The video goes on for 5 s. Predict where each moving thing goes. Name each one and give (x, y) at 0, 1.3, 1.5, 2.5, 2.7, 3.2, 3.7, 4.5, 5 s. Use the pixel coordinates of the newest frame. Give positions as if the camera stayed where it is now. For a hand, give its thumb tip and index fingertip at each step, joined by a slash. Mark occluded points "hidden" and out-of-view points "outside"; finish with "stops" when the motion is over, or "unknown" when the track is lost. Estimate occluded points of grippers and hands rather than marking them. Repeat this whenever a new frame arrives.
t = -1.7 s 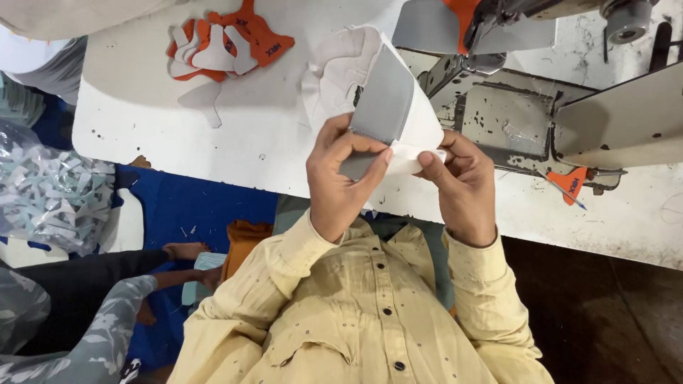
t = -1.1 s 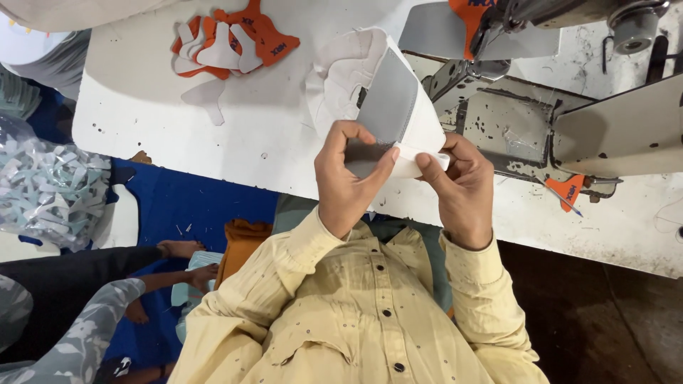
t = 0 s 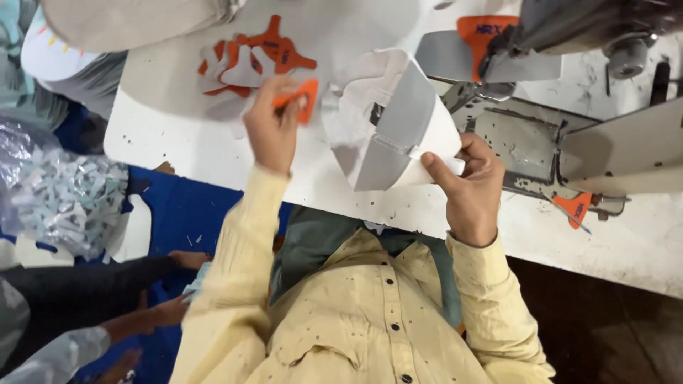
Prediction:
white and grey shoe upper: (395, 119) (388, 107) (387, 108) (374, 126) (396, 178) (473, 169) (478, 115) (481, 97) (471, 82)
orange HRX patch: (302, 98) (411, 150) (410, 150) (376, 170) (391, 199) (466, 161) (483, 90) (488, 72) (488, 50)
left hand: (300, 98)/(293, 84) (407, 151)/(398, 139) (407, 152)/(397, 139) (374, 166)/(364, 142) (390, 200)/(376, 166) (451, 177)/(451, 127) (461, 110)/(459, 49) (455, 93)/(460, 36) (459, 60)/(484, 6)
right hand: (426, 157)/(437, 145) (423, 156)/(432, 141) (422, 156)/(433, 146) (433, 174)/(444, 143) (408, 181)/(397, 158) (495, 214)/(473, 163) (512, 147)/(487, 96) (523, 134)/(503, 93) (501, 133)/(504, 82)

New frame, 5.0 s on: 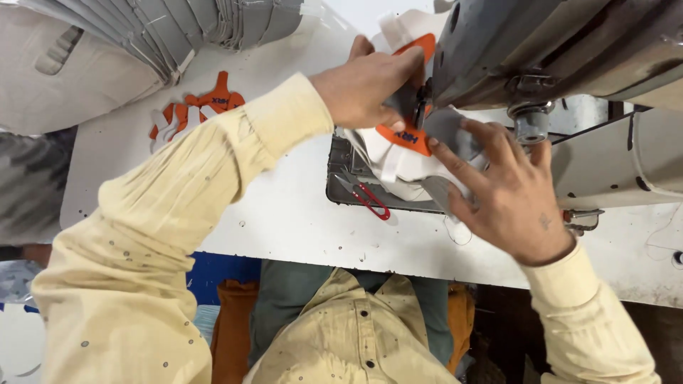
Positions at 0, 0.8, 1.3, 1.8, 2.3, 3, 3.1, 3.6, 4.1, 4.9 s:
white and grey shoe upper: (411, 144) (407, 136) (397, 139) (396, 137) (389, 138) (408, 147) (410, 144) (406, 140) (405, 160) (405, 160)
white and grey shoe upper with orange patch: (411, 37) (411, 37) (411, 37) (411, 37) (411, 37) (411, 37) (411, 37) (411, 37) (333, 117) (336, 51)
orange HRX patch: (408, 134) (403, 120) (400, 114) (392, 114) (394, 112) (397, 138) (398, 135) (396, 124) (395, 145) (395, 145)
red thread snips: (364, 196) (364, 196) (364, 196) (364, 196) (364, 196) (364, 196) (364, 196) (364, 196) (358, 225) (340, 219)
left hand: (399, 123)/(412, 77) (401, 106)/(448, 78) (390, 114)/(410, 78) (385, 118)/(385, 72) (382, 114)/(385, 63) (402, 156)/(385, 134) (403, 151)/(385, 129) (382, 167)/(369, 142) (326, 155)/(313, 130) (353, 146)/(312, 95)
right hand: (446, 188)/(439, 145) (419, 186)/(421, 144) (451, 165)/(430, 137) (461, 155)/(434, 130) (462, 154)/(436, 128) (434, 88)/(424, 79) (425, 86)/(418, 73) (476, 201)/(473, 209) (385, 209)/(384, 215) (354, 212)/(360, 189)

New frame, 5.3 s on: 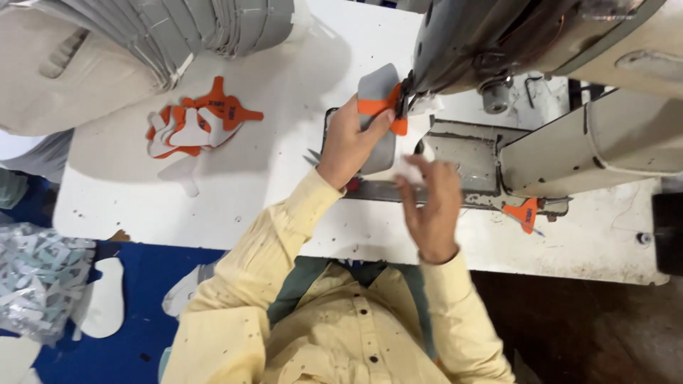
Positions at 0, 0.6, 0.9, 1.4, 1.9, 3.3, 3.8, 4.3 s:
white and grey shoe upper: (390, 119) (386, 129) (385, 129) (389, 128) (398, 133) (401, 95) (409, 87) (409, 87)
orange HRX patch: (388, 108) (380, 91) (379, 94) (378, 93) (381, 131) (392, 89) (412, 77) (412, 77)
white and grey shoe upper: hidden hidden hidden hidden hidden (49, 85) (82, 88) (297, 235)
left hand: (392, 110)/(386, 102) (384, 96)/(378, 88) (365, 101)/(370, 95) (350, 99)/(353, 61) (369, 166)/(372, 134) (372, 120)/(377, 102) (22, 135)/(2, 140) (262, 156)/(257, 140)
right hand: (396, 176)/(409, 158) (409, 161)/(414, 138) (415, 157)/(419, 131) (418, 153)/(421, 128) (430, 137)/(413, 131) (619, 182)/(619, 181) unknown

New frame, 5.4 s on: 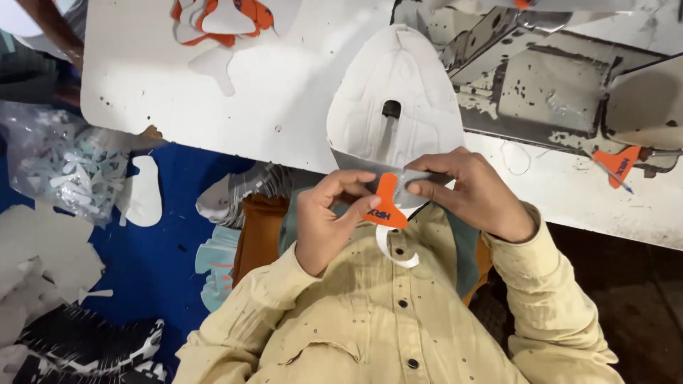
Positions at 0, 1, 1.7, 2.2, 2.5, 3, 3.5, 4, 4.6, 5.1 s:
white and grey shoe upper: (395, 123) (385, 118) (398, 141) (489, 81) (490, 73) (495, 53) (488, 47) (488, 46) (465, 47) (451, 28)
orange HRX patch: (384, 208) (396, 203) (403, 209) (480, 75) (478, 61) (486, 37) (480, 29) (480, 29) (476, 20) outside
left hand: (375, 199)/(372, 182) (390, 196)/(379, 173) (402, 200)/(391, 186) (481, 49)/(462, 36) (476, 36)/(465, 32) (478, 18)/outside (459, 42)/outside (459, 35)/outside (458, 10)/outside outside
right hand: (412, 188)/(407, 177) (404, 189)/(403, 183) (419, 229)/(443, 187) (492, 90)/(554, 21) (494, 72)/outside (501, 38)/outside (531, 90)/(544, 20) (529, 89)/(521, 41) (533, 81)/(522, 30) (487, 79)/(501, 16)

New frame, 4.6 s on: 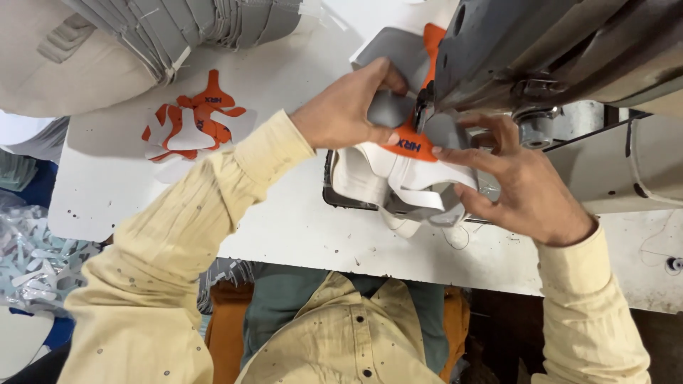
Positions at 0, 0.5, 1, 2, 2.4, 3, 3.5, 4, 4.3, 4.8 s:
white and grey shoe upper: (400, 51) (400, 51) (400, 51) (400, 51) (400, 51) (400, 51) (400, 51) (344, 119) (331, 131) (337, 133)
orange HRX patch: (432, 43) (432, 43) (432, 43) (432, 43) (432, 43) (432, 43) (432, 43) (322, 179) (314, 178) (323, 174)
white and grey shoe upper: (403, 160) (392, 145) (390, 144) (383, 149) (381, 147) (412, 156) (421, 171) stops
orange HRX patch: (409, 141) (405, 126) (404, 120) (393, 114) (394, 110) (403, 141) (407, 159) stops
red thread snips: hidden hidden hidden hidden hidden hidden hidden (359, 177) (357, 184) (360, 198)
left hand: (394, 136)/(397, 85) (392, 117)/(425, 71) (390, 110)/(426, 73) (376, 123)/(376, 80) (378, 124)/(380, 77) (400, 164)/(387, 131) (350, 218)/(334, 201) (317, 158)/(310, 147) (313, 164)/(302, 151) (315, 164)/(302, 150)
right hand: (456, 191)/(442, 155) (420, 191)/(423, 148) (414, 182)/(417, 147) (450, 152)/(439, 134) (451, 153)/(437, 135) (461, 110)/(467, 90) (460, 249)/(445, 246) (349, 200)/(354, 178) (356, 193)/(363, 179) (370, 208)/(350, 210)

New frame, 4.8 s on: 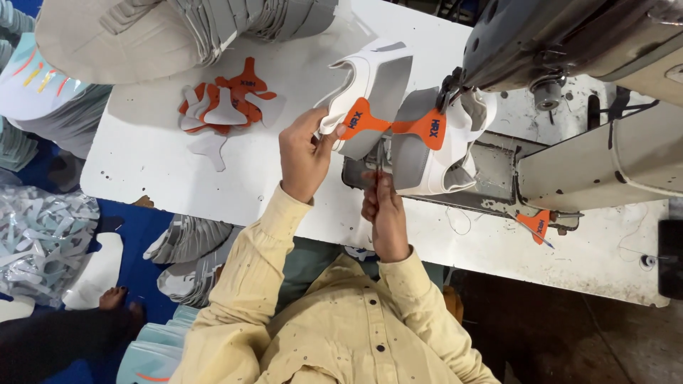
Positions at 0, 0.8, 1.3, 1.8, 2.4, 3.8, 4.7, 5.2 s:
white and grey shoe upper: (365, 98) (359, 103) (348, 100) outside hidden hidden hidden hidden
orange HRX patch: (361, 119) (355, 126) (340, 127) outside hidden hidden hidden hidden
white and grey shoe upper: (438, 142) (438, 142) (438, 142) (438, 142) (442, 141) (431, 137) (425, 135) (424, 131)
orange HRX patch: (427, 128) (427, 128) (427, 128) (427, 128) (432, 109) (425, 122) (417, 123) (411, 124)
left hand: (344, 124)/(333, 112) (338, 130)/(327, 119) (325, 131)/(321, 121) (390, 117)/(372, 71) (435, 110)/(433, 104) (416, 144)/(430, 124) (414, 113)/(421, 108) (416, 122)/(421, 104)
right hand: (384, 178)/(365, 180) (384, 163)/(370, 172) (385, 158)/(373, 173) (398, 218)/(392, 199) (474, 130)/(470, 135) (443, 123)/(456, 112) (439, 126)/(446, 116) (405, 188)/(424, 166)

